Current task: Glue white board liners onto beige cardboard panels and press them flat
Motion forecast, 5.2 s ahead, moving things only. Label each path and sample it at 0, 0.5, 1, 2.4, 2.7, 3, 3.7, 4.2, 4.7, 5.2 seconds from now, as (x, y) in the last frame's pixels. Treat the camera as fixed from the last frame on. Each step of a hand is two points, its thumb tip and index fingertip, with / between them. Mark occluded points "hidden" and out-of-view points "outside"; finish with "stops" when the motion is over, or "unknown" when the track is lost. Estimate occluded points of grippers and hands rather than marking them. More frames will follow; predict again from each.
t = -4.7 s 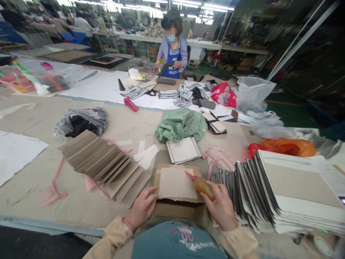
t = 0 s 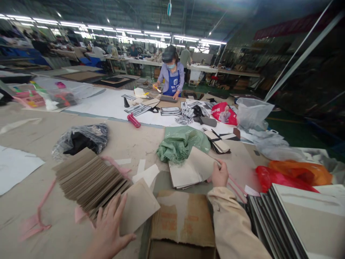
beige cardboard panel: (137, 206) (117, 212) (127, 234) (192, 220) (194, 234) (186, 229) (180, 219) stops
white board liner: hidden (193, 235) (178, 224) (187, 255) stops
left hand: (131, 230)/(125, 195) (124, 234)/(98, 199) outside/(111, 211) unknown

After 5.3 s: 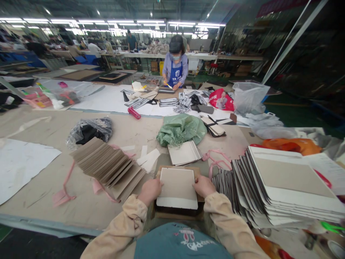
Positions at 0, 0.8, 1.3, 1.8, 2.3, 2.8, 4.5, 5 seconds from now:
amber glue bottle with red nozzle: (268, 248) (268, 248) (268, 248) (268, 248) (268, 248) (268, 248) (268, 248) (241, 228)
left hand: (162, 183)/(158, 187) (162, 183)/(158, 187) (162, 183)/(159, 186) (162, 184)/(159, 186) (161, 183)/(159, 186) (177, 192)/(177, 180) (172, 216)/(177, 190) (169, 210)/(176, 190)
right hand: (196, 185)/(195, 184) (195, 185)/(195, 184) (195, 185)/(196, 183) (193, 182)/(194, 178) (177, 192)/(180, 176) (181, 190)/(186, 176) unknown

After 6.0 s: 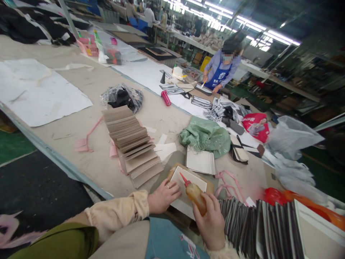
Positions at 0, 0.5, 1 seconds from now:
amber glue bottle with red nozzle: (196, 196) (191, 190) (198, 197)
right hand: (196, 204)/(202, 194) (192, 196)/(194, 187) (202, 205)/(204, 197)

